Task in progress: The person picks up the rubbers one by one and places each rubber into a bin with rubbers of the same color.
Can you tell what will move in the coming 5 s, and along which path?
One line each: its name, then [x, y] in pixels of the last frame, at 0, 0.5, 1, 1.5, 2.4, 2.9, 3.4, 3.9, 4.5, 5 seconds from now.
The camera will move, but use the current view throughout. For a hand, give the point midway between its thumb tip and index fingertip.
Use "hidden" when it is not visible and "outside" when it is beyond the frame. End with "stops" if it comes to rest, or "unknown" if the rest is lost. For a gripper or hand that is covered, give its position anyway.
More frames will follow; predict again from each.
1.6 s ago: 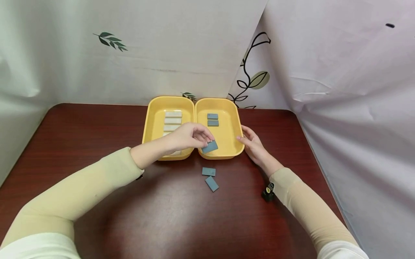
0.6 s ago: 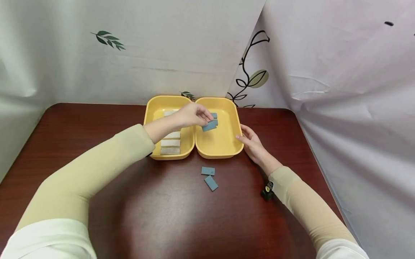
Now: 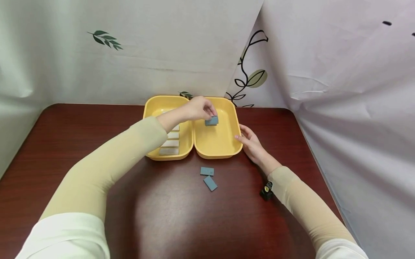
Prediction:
blue-grey rubber: [211, 121] [211, 124] [212, 129] stops
left hand: [209, 117] [209, 120] [209, 124] [210, 125] stops

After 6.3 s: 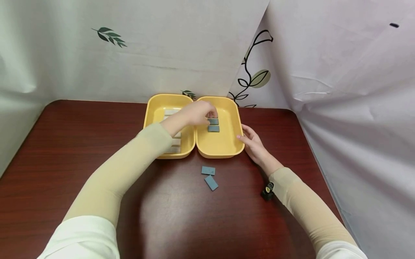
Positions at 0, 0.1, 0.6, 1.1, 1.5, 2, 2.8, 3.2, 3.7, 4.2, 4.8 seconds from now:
left hand: [208, 119] [208, 120] [207, 127] [210, 142] [211, 160] [215, 173] [213, 185] [213, 186] stops

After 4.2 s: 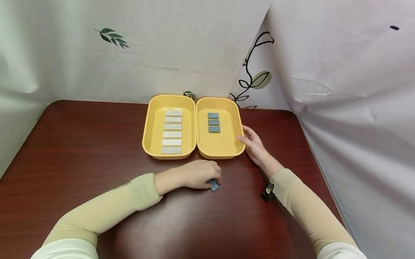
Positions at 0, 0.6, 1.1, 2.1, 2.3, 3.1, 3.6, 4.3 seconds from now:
blue-grey rubber: [213, 184] [212, 184] [212, 185] [212, 187] [212, 187] [216, 173] [216, 157] [216, 139]
left hand: [213, 188] [211, 189] [211, 188] [209, 189] [210, 189] [213, 176] [214, 159] [213, 140]

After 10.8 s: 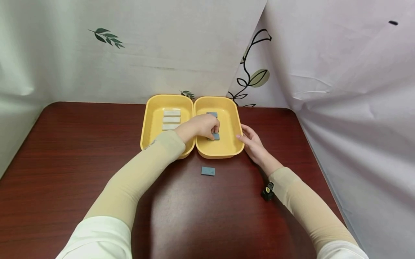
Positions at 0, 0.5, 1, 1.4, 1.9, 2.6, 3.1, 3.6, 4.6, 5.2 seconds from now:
left hand: [212, 137] [212, 137] [211, 132] [212, 132] [212, 138] [212, 145] [211, 155] [210, 167] [210, 174] [208, 174]

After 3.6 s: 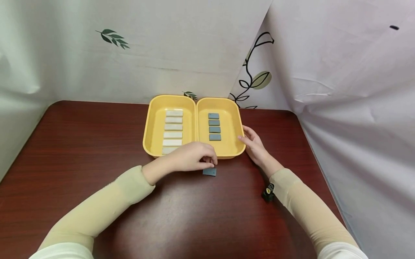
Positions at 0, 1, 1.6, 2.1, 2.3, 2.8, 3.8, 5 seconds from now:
blue-grey rubber: [209, 171] [210, 171] [209, 172] [209, 174] [209, 175] [210, 175] [210, 179] [220, 160]
left hand: [212, 167] [211, 174] [209, 174] [209, 176] [209, 177] [208, 178] [208, 181] [218, 161]

